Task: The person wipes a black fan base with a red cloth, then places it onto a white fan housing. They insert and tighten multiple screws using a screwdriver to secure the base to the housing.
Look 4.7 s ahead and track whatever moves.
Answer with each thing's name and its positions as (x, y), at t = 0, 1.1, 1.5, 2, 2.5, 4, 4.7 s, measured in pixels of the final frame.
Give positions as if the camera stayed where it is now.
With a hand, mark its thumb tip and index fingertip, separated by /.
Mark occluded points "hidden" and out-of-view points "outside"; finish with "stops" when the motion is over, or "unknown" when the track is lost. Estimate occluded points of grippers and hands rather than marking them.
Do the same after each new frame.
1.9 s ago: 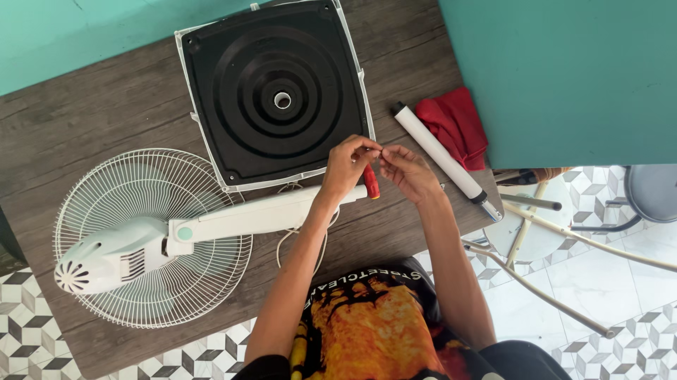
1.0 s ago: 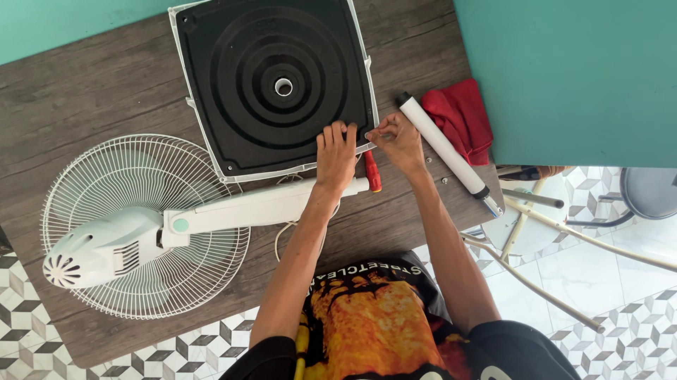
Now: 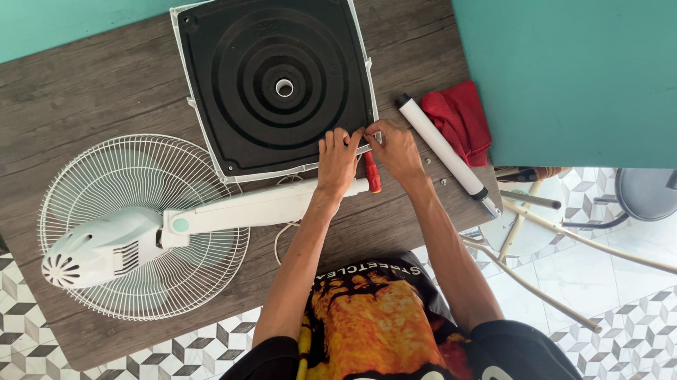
right hand: (368, 137)/(370, 130) (374, 140)/(365, 129) (372, 141)/(366, 129) (361, 133)/(376, 132) (370, 138)/(376, 131) (372, 139)/(366, 128) (372, 173)/(385, 170)

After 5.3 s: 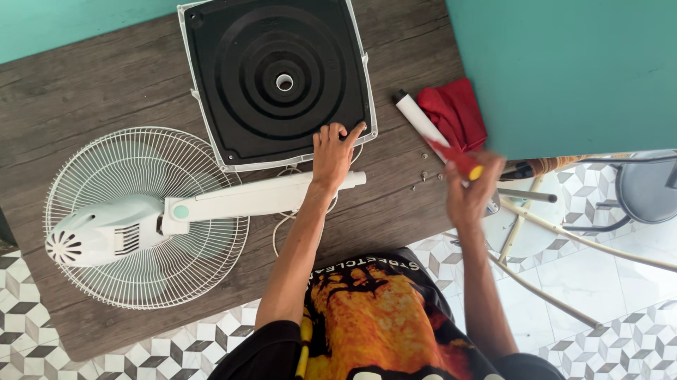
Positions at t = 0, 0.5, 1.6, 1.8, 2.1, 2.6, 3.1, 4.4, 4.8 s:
red screwdriver with yellow cap: (444, 151) (440, 129) (434, 126) (431, 119) (429, 121) (405, 116) (401, 104) (395, 97) (393, 98)
left hand: (351, 147)/(362, 124) (352, 147)/(362, 123) (352, 146)/(362, 123) (352, 146)/(361, 122) (352, 145)/(361, 122) (352, 146)/(360, 122) (400, 122)/(399, 98) (398, 111)/(392, 84) (398, 108)/(390, 85)
right hand: (455, 163)/(476, 157) (465, 123)/(488, 121) (443, 117)/(471, 112) (440, 106)/(474, 97) (439, 110)/(467, 102) (396, 105)/(415, 88) (378, 87)/(426, 81) (376, 94)/(415, 70) (375, 96)/(417, 74)

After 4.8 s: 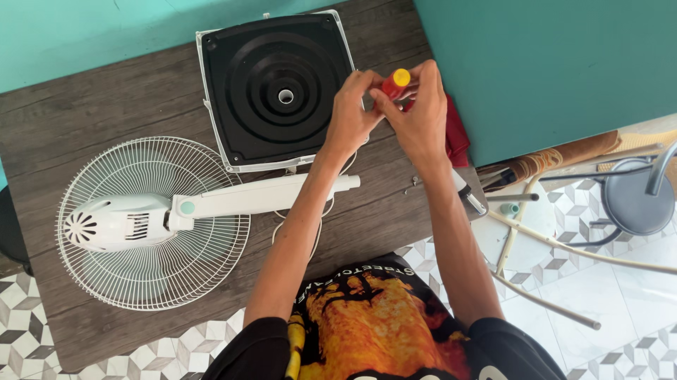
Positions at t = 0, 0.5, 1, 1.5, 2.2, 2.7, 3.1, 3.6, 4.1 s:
red screwdriver with yellow cap: (388, 91) (381, 92) (382, 96) (389, 134) (371, 182) (253, 190) (196, 184) (214, 182) (213, 181)
small silver screw: (416, 173) (416, 173) (416, 173) (421, 180) (417, 172) (272, 178) (217, 165) stops
left hand: (393, 107)/(386, 86) (388, 103)/(377, 83) (390, 105)/(382, 87) (400, 140)/(384, 125) (389, 177)/(380, 178) (266, 181)/(269, 183) (208, 175)/(208, 175) (223, 177)/(226, 177) (222, 176)/(224, 176)
right hand: (373, 91)/(407, 71) (375, 97)/(394, 71) (424, 114)/(445, 89) (417, 183)/(423, 175) (415, 172)/(415, 172) (279, 176)/(278, 174) (229, 165)/(228, 163) (222, 165)/(220, 162) (218, 161)/(221, 158)

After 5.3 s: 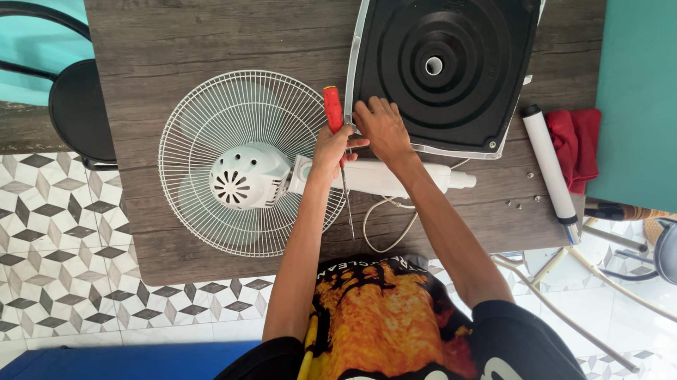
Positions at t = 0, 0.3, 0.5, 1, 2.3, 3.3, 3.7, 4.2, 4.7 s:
red screwdriver with yellow cap: (336, 127) (336, 127) (335, 126) (332, 121) (402, 79) (407, 86) (408, 80) (405, 82) (402, 90)
left hand: (350, 127)/(351, 127) (351, 127)/(352, 126) (349, 128)/(352, 126) (351, 115)/(346, 111) (391, 100)/(392, 84) (387, 103)/(385, 94) (389, 101)/(386, 93) (385, 101)/(384, 92) (385, 105)/(385, 94)
right hand: (356, 116)/(362, 114) (351, 115)/(366, 121) (346, 113)/(367, 121) (386, 94)/(388, 92) (407, 81)/(436, 31) (393, 88)/(422, 63) (395, 91)/(417, 65) (393, 93)/(413, 67) (384, 101)/(415, 72)

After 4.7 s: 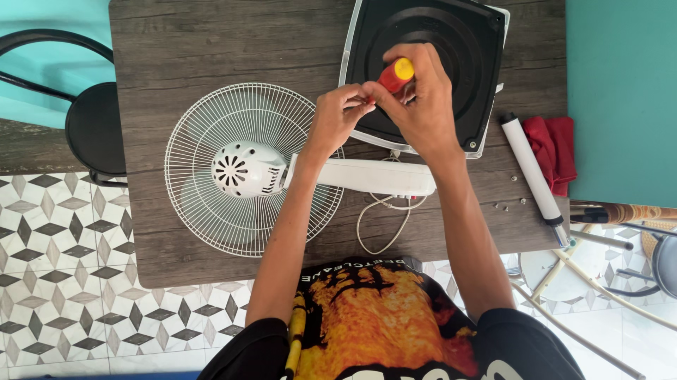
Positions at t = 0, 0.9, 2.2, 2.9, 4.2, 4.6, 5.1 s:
red screwdriver with yellow cap: (385, 85) (381, 85) (417, 100) (416, 103) (379, 84) stops
left hand: (373, 106)/(373, 97) (379, 103)/(380, 85) (355, 120)/(352, 109) (356, 119)/(354, 113) (373, 100)/(374, 78) (379, 89)/(374, 62) (389, 100)/(372, 74)
right hand: (367, 88)/(391, 60) (376, 95)/(385, 57) (418, 101)/(436, 79) (414, 106)/(431, 85) (367, 95)/(379, 50) (367, 95)/(379, 51) (362, 83)/(386, 55)

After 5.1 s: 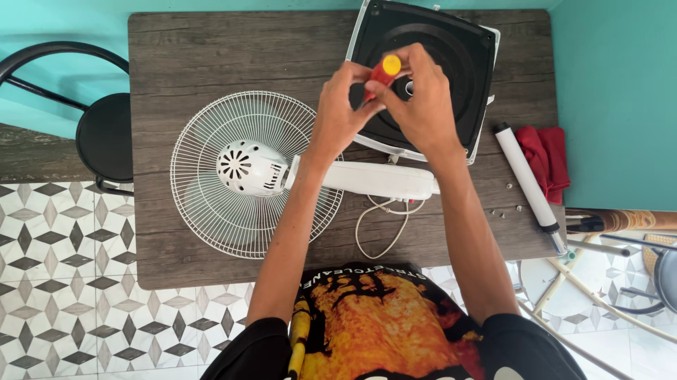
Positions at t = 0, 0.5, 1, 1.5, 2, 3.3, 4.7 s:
red screwdriver with yellow cap: (379, 80) (379, 77) (384, 78) (385, 75) (380, 80) (377, 80) (366, 75)
left hand: (389, 100)/(374, 76) (387, 87)/(378, 68) (392, 88)/(385, 58) (386, 93)/(373, 59) (390, 100)/(370, 65) (381, 105)/(366, 77) (370, 96)/(358, 73)
right hand: (365, 82)/(387, 56) (366, 79)/(398, 55) (371, 92)/(394, 46) (385, 85)/(394, 44) (367, 84)/(384, 54) (358, 78)/(387, 55) (352, 75)/(383, 59)

